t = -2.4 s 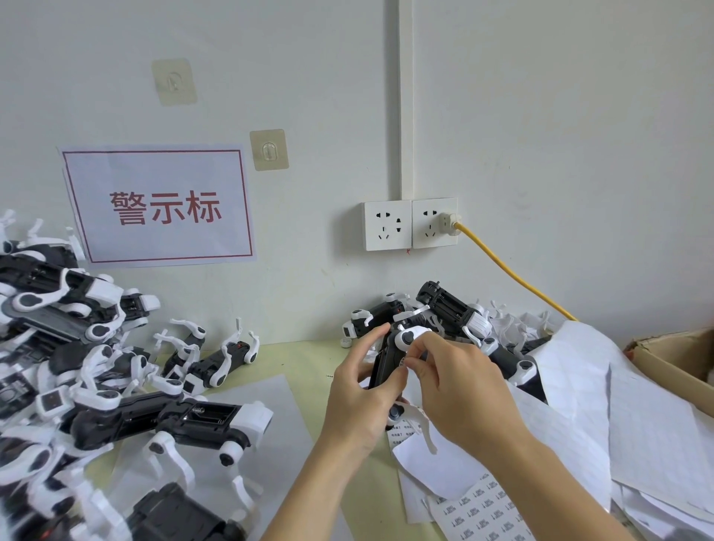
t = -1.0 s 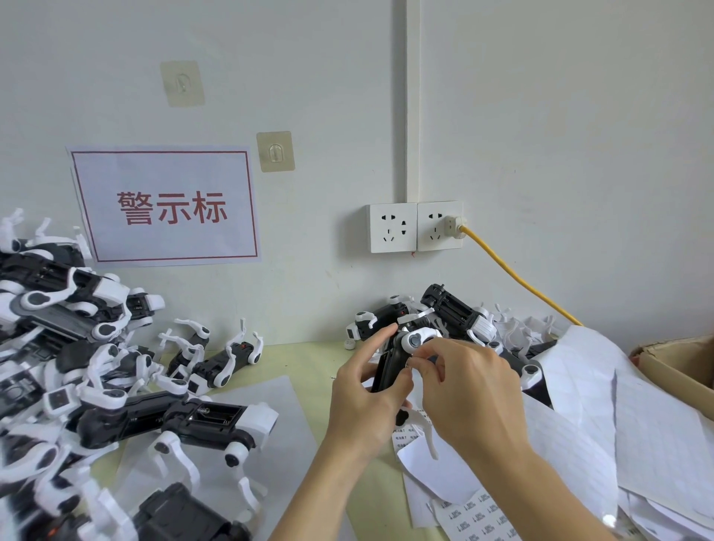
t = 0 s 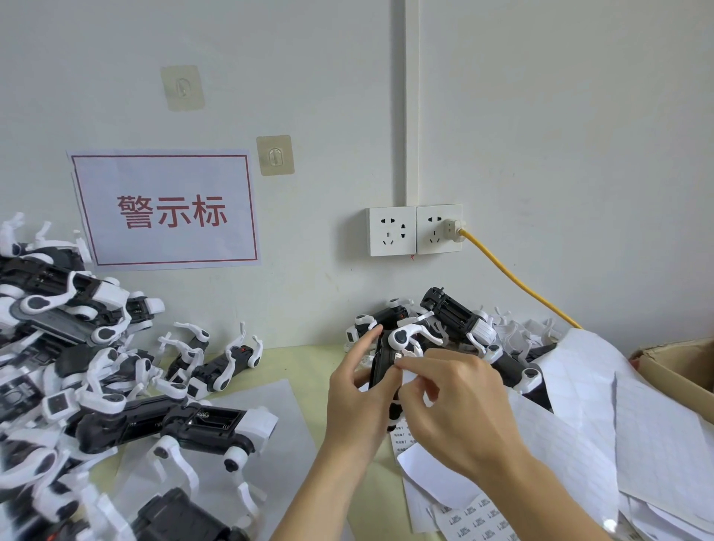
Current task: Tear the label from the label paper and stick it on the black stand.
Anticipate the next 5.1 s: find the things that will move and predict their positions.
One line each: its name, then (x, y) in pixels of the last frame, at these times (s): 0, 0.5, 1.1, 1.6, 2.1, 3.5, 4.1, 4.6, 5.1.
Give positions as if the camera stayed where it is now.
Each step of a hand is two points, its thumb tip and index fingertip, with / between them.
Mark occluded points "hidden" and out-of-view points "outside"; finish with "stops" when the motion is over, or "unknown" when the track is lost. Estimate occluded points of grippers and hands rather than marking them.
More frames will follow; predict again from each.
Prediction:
black stand with white legs: (385, 366) (379, 367) (375, 376) (372, 375) (390, 346) (391, 359) (404, 346) (408, 350) (511, 304)
small white label: (397, 358) (390, 355) (374, 355) (369, 354) (397, 325) hidden (423, 348) (427, 356) (532, 302)
left hand: (399, 365)/(387, 322) (391, 359)/(379, 319) (378, 360)/(367, 330) (381, 364)/(370, 335) (396, 353)/(398, 320) (403, 350)/(371, 342) (367, 340)/(390, 356) (366, 332)/(388, 341) (353, 346)/(380, 359)
right hand: (420, 378)/(404, 384) (424, 379)/(400, 372) (402, 377)/(394, 389) (393, 375)/(386, 397) (414, 352)/(393, 347) (414, 348)/(417, 332) (442, 340)/(435, 330) (449, 352)/(435, 331) (556, 302)/(532, 315)

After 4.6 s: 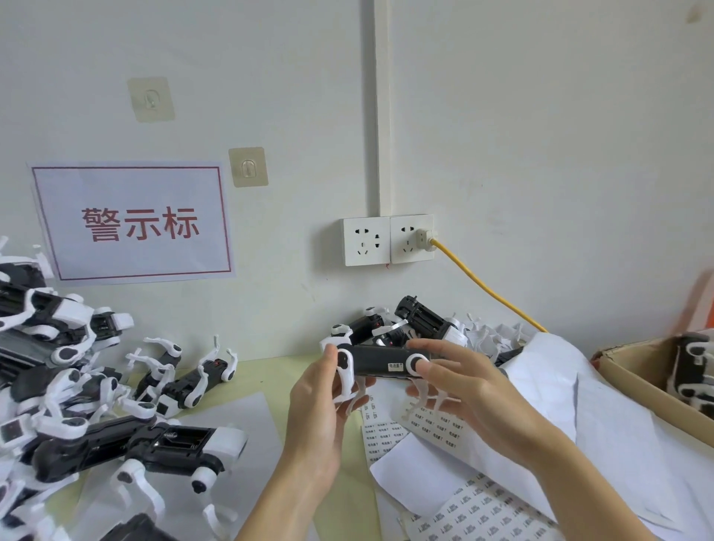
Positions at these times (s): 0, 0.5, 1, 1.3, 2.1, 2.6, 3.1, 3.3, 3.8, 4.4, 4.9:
black stand with white legs: (377, 361) (474, 313) hidden hidden hidden hidden hidden hidden hidden hidden hidden
partly used label sheet: (502, 460) (502, 460) (502, 460) (486, 438) (426, 383) (387, 391) (393, 391) (393, 393) (387, 397) stops
small white label: (395, 367) (494, 311) hidden hidden hidden hidden hidden hidden hidden hidden hidden
left hand: (335, 345)/(359, 352) (324, 359)/(352, 370) (358, 379)/(373, 388) (373, 404)/(385, 405) (381, 372)/(395, 390) (359, 366)/(374, 380) (363, 369)/(349, 369) (378, 378)/(379, 380) (369, 379)/(381, 377) stops
right hand: (415, 362)/(402, 342) (515, 311)/(494, 323) (480, 361)/(459, 345) (451, 401)/(461, 395) (429, 340)/(432, 341) (395, 378)/(383, 381) (396, 369)/(393, 378) (395, 371)/(400, 387) (381, 377)/(397, 401) (386, 378)/(402, 401) (387, 379)/(398, 399)

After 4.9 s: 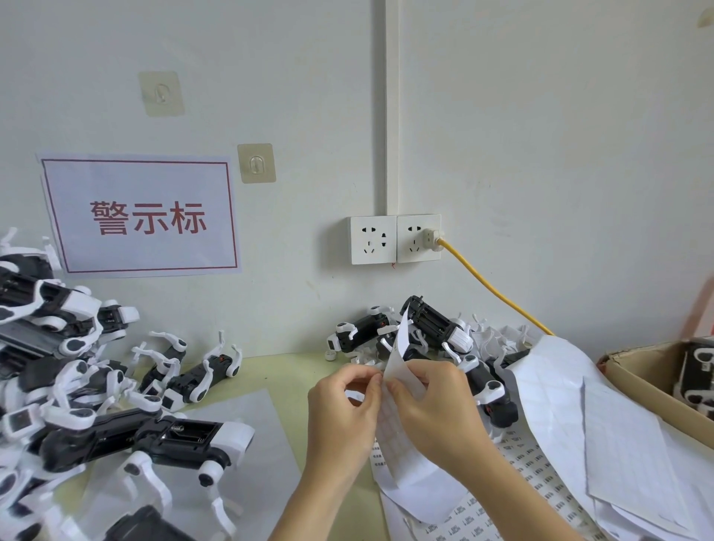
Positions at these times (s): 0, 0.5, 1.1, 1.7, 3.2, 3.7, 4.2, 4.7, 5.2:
partly used label sheet: (398, 394) (399, 394) (401, 395) (404, 394) (409, 406) (461, 437) (479, 442) stops
small white label: hidden hidden hidden hidden (380, 383) (358, 368) (353, 370) (372, 368) hidden
left hand: (376, 375)/(389, 378) (381, 377)/(396, 375) (383, 379)/(397, 379) (391, 376)/(387, 373) (373, 374)/(384, 380) (355, 369)/(368, 380) (346, 370)/(359, 378) (363, 377)/(386, 370) (316, 403)/(273, 380)
right hand: (395, 377)/(405, 398) (398, 375)/(411, 399) (396, 378)/(418, 404) (398, 378)/(396, 392) (404, 382)/(415, 394) (453, 375)/(444, 347) (382, 413)/(346, 385) (387, 389)/(364, 375) (390, 384)/(377, 374)

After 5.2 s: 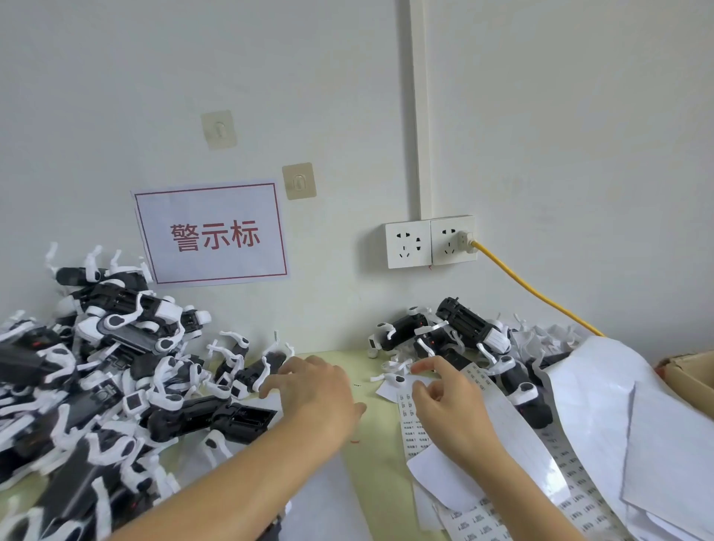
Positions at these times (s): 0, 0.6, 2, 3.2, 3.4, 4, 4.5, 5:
black stand with white legs: (245, 424) (243, 411) (367, 369) (385, 388) stops
small white label: hidden hidden (411, 353) (409, 374) stops
left hand: (354, 398)/(317, 376) (267, 411)/(284, 383) (381, 361)/(373, 369) (404, 385)/(392, 344) (409, 384)/(393, 343) stops
right hand: (420, 383)/(406, 374) (421, 392)/(409, 375) (415, 357)/(423, 356) (416, 369)/(414, 380) (416, 370)/(413, 382) (420, 365)/(415, 376) stops

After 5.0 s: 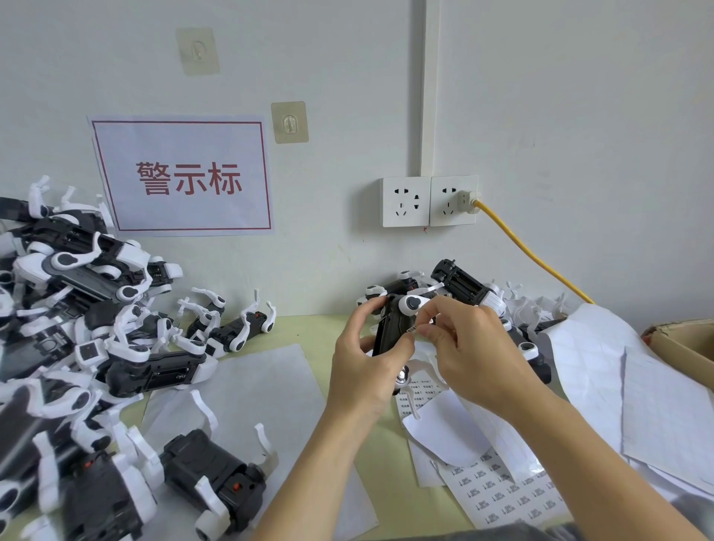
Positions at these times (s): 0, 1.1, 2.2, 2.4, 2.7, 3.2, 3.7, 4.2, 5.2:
black stand with white legs: (392, 335) (390, 334) (388, 334) (386, 333) (382, 331) (380, 330) (380, 341) (401, 345) (391, 304)
small white label: (411, 329) (405, 323) (400, 318) (399, 318) (393, 314) (388, 312) hidden hidden (409, 295)
left hand: (414, 336)/(397, 295) (416, 320)/(395, 291) (402, 324)/(390, 294) (400, 325)/(390, 295) (395, 318)/(381, 293) (388, 321)/(379, 293) (382, 306)/(398, 329) (406, 323)/(420, 336) (347, 302)/(370, 306)
right hand: (425, 322)/(420, 334) (411, 320)/(410, 325) (422, 324)/(406, 329) (417, 326)/(402, 328) (416, 326)/(393, 322) (415, 331)/(380, 314) (423, 313)/(414, 303) (424, 285)/(419, 263) (428, 314)/(441, 316)

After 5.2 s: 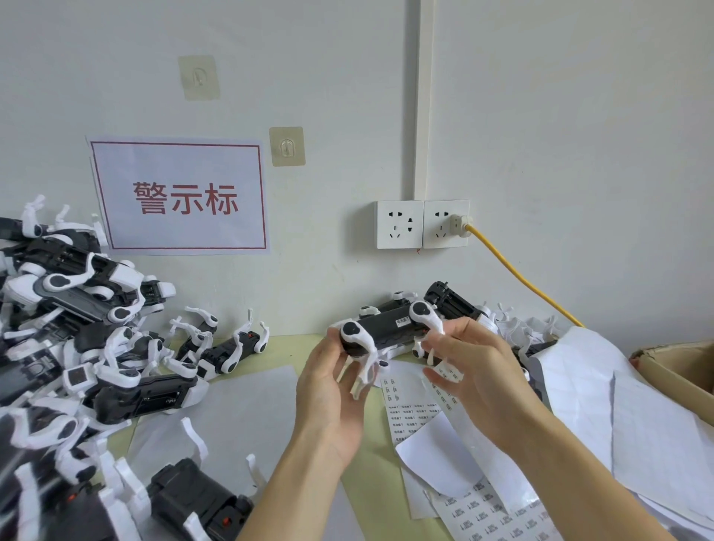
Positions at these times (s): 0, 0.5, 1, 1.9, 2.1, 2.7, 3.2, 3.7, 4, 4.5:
black stand with white legs: (385, 330) (385, 330) (455, 346) hidden hidden hidden hidden hidden hidden hidden
black stand with white legs: (232, 350) (232, 350) (232, 350) (232, 350) (233, 344) (235, 325) (390, 334) (359, 373) (349, 372) (340, 371)
partly used label sheet: (485, 444) (485, 444) (485, 444) (485, 444) (485, 444) (485, 444) (485, 444) (501, 410) (485, 402) (444, 351)
small white label: (403, 321) (398, 330) (476, 344) hidden hidden hidden hidden hidden hidden hidden
left hand: (341, 328)/(364, 330) (368, 327)/(361, 333) (386, 342)/(398, 351) (321, 341)/(314, 324) (259, 353)/(241, 330) (263, 306)/(246, 325) (390, 332)/(388, 343) (340, 360)/(339, 385) (329, 368)/(309, 375) (406, 353)/(412, 357)
right hand: (421, 341)/(434, 344) (437, 330)/(433, 306) (496, 334)/(472, 343) (488, 333)/(472, 316) (478, 341)/(461, 325) (488, 337)/(469, 324) (500, 336)/(482, 323) (466, 364)/(479, 339) (464, 387)/(473, 333) (443, 351)/(439, 327)

